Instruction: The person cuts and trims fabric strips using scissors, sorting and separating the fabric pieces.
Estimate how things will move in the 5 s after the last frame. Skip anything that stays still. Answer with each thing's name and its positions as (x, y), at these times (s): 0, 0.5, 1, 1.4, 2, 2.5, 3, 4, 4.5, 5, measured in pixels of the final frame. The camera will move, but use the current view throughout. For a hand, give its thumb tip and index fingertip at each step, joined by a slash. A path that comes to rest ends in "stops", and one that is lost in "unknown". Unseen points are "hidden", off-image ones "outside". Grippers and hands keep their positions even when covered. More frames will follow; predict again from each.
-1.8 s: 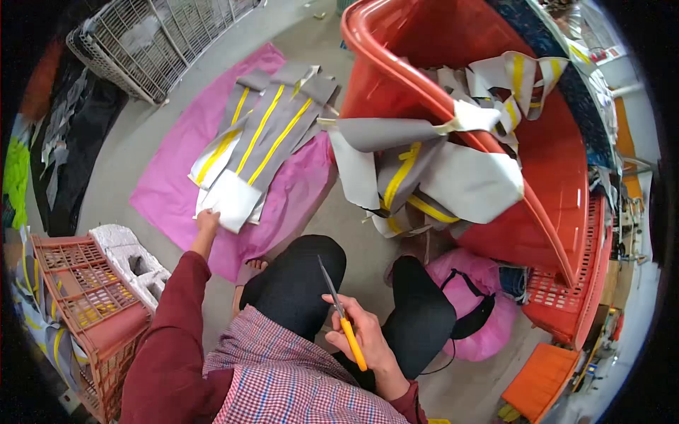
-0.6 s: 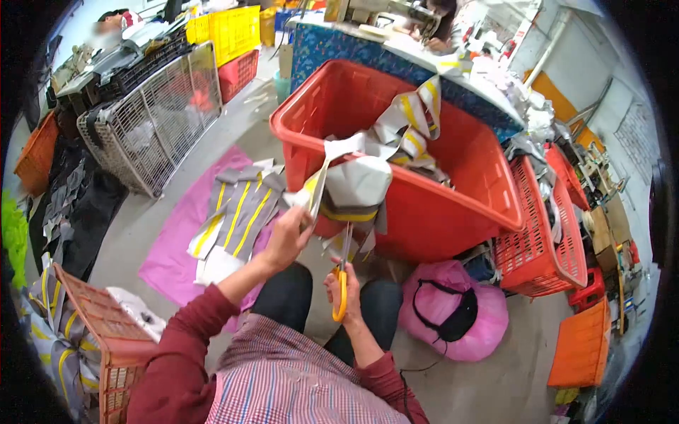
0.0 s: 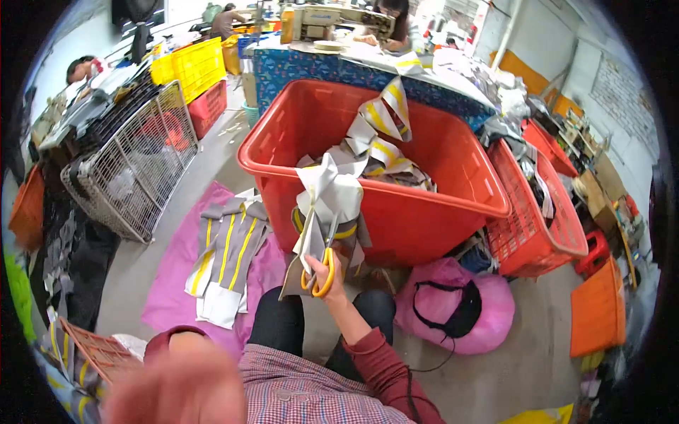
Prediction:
yellow-handled scissors: (326, 254) (335, 256) (340, 261) (323, 334) (287, 338) (308, 328) (322, 330) (299, 335) (319, 331) (336, 326)
chain of joined grey, white and yellow fabric strips: (334, 196) (330, 204) (323, 207) (296, 219) (292, 217) (322, 197) (313, 207) (317, 222) (330, 205) (319, 215)
left hand: outside (285, 235)/(291, 221) (288, 263)/(289, 266) (245, 317)/(250, 317) (244, 321)/(251, 324) (289, 257)/(286, 238) (270, 291)/(268, 293) (249, 324)/(249, 322) (324, 248)/(319, 245) (298, 285)/(300, 289)
right hand: (308, 256)/(313, 255) (318, 258)/(321, 251) (321, 265)/(326, 253) (305, 348)/(310, 316) (277, 355)/(278, 329) (300, 343)/(298, 319) (310, 348)/(309, 319) (292, 353)/(292, 335) (310, 349)/(305, 323) (326, 346)/(323, 317)

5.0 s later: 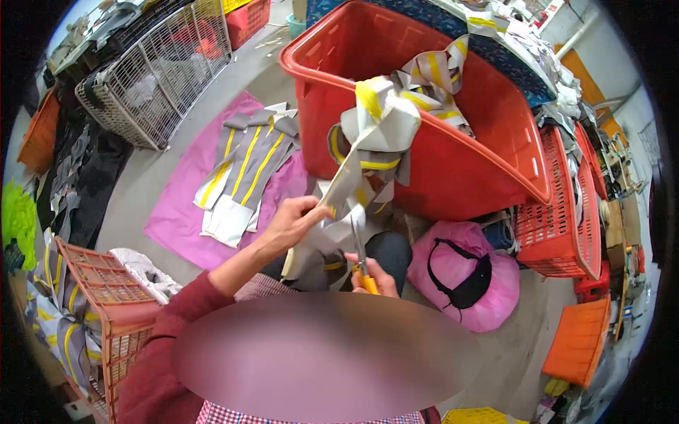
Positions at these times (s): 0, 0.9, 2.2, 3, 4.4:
yellow-handled scissors: (363, 269) (317, 274) (322, 283) (302, 272) (353, 245)
chain of joined grey, white and yellow fabric strips: (377, 132) (358, 125) (342, 139) (352, 139) (379, 139)
grey yellow-striped strip with white end: hidden hidden (260, 273) (249, 280) (270, 151)
left hand: (328, 211)/(329, 217) (275, 250)/(283, 259) (249, 248)/(249, 246) (244, 244)/(252, 246) (296, 234)/(297, 232)
right hand: (346, 291)/(349, 256) (307, 295)/(309, 266) (307, 310)/(312, 271) (291, 293)/(294, 272) (336, 255)/(343, 241)

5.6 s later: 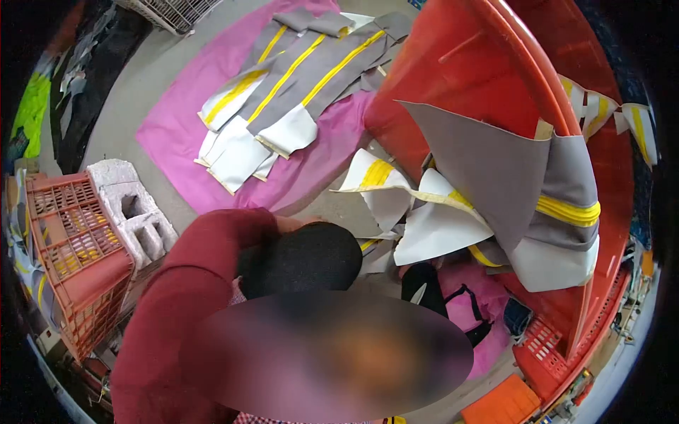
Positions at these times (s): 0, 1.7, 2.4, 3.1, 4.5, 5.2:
yellow-handled scissors: (416, 299) hidden (348, 368) (263, 403) (316, 397) (265, 393)
chain of joined grey, white and yellow fabric strips: (504, 196) (504, 196) (510, 179) (473, 341) (495, 149) (502, 226)
white yellow-striped fabric strip: hidden outside (274, 50) stops
right hand: (374, 346)/(375, 320) (344, 347)/(356, 323) (320, 374)/(350, 349) (249, 415)/(258, 386) (290, 406)/(310, 384) (250, 408)/(266, 379)

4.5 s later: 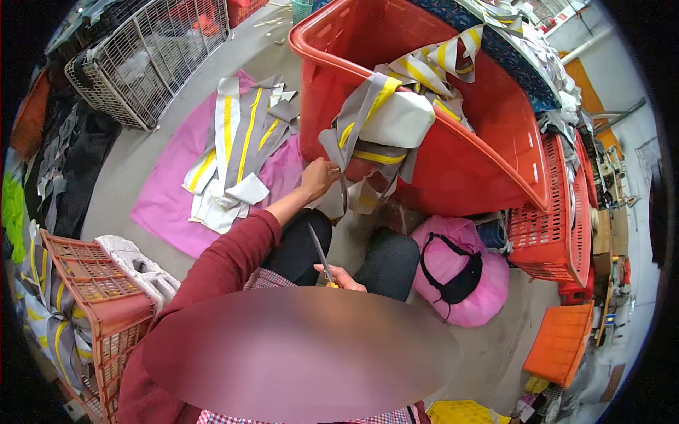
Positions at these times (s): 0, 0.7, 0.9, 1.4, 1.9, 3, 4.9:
yellow-handled scissors: (329, 276) (291, 285) (288, 286) (296, 273) (317, 245) (304, 233) (329, 222)
chain of joined grey, white and yellow fabric strips: (382, 122) (364, 127) (365, 128) (375, 120) stops
grey and white fabric strip: hidden (226, 289) (226, 288) (232, 280) (227, 65) (240, 150) hidden
left hand: (341, 177)/(335, 168) (227, 252)/(236, 256) (236, 257)/(244, 258) (233, 258)/(235, 260) (230, 21)/(227, 19) (287, 175)/(286, 156) (252, 14)/(247, 12)
right hand: (314, 296)/(320, 266) (283, 309)/(288, 277) (281, 309)/(284, 280) (286, 289)/(287, 269) (310, 266)/(309, 251) (301, 267)/(303, 243) (321, 246)/(317, 235)

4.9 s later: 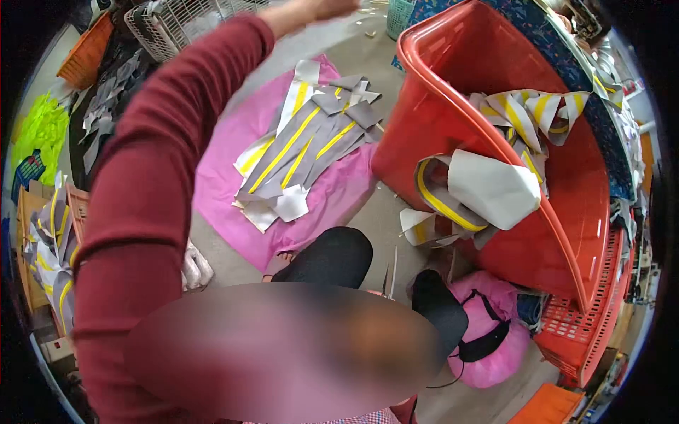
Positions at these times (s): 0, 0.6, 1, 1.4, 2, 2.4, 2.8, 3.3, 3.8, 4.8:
yellow-handled scissors: (388, 288) (412, 305) (436, 318) (444, 325) (432, 308) (429, 307) (402, 326) (333, 344) (335, 338) (434, 331)
chain of joined grey, white and yellow fabric strips: (477, 191) (480, 197) (477, 192) (455, 191) (428, 156) (433, 161) (461, 178) (459, 235) (457, 226) (451, 178)
white and yellow fabric piece: hidden hidden hidden hidden hidden hidden (365, 216) (280, 322) (282, 328) hidden
left hand: outside (409, 233)/(414, 228) (478, 235)/(478, 212) (396, 215)/(409, 209) (428, 217)/(428, 208) (418, 217)/(417, 213) (350, 230)/(344, 230) (296, 307)/(300, 303) (304, 313)/(309, 308) (418, 216)/(414, 217)
right hand: (373, 315)/(370, 295) (394, 323)/(399, 286) (439, 329)/(421, 302) (457, 332)/(433, 309) (438, 315)/(415, 295) (433, 314)/(412, 293) (386, 336)/(390, 310) (315, 366)/(331, 337) (318, 351)/(329, 329) (417, 342)/(430, 308)

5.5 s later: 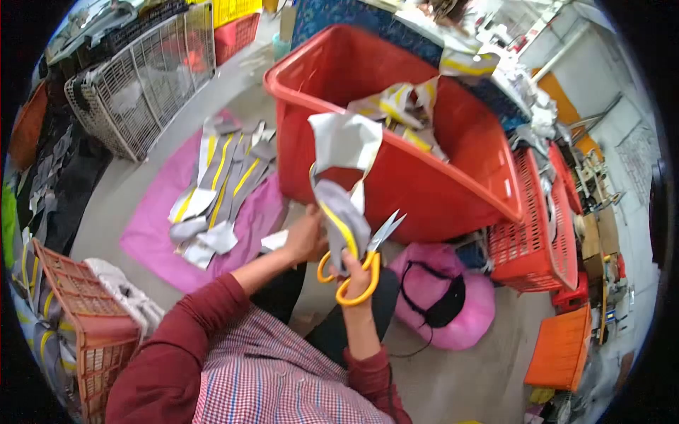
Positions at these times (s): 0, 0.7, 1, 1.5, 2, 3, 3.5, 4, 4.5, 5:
yellow-handled scissors: (368, 252) (374, 263) (322, 290) (271, 290) (269, 284) (286, 259) (302, 257) (316, 262) (268, 303) (254, 297)
chain of joined grey, white and yellow fabric strips: (345, 175) (339, 175) (307, 178) (302, 185) (303, 184) (331, 162) (331, 162) (328, 150) (271, 155) (266, 154)
grey yellow-striped fabric piece: hidden (276, 262) (260, 278) (234, 285) (235, 285) (230, 125) (231, 173) stops
left hand: (331, 229)/(327, 212) (292, 210)/(288, 208) (243, 239)/(243, 240) (222, 248)/(224, 253) (226, 251)/(229, 256) (229, 88)/(219, 91) (277, 189)/(279, 186) (309, 186)/(303, 190) (216, 267)/(222, 270) (213, 275)/(221, 284)
right hand: (345, 251)/(354, 241) (384, 258)/(367, 244) (312, 300)/(310, 273) (257, 314)/(263, 280) (257, 303)/(260, 277) (280, 290)/(283, 265) (282, 283)/(294, 249) (295, 274)/(306, 249) (259, 328)/(259, 298) (246, 318)/(249, 292)

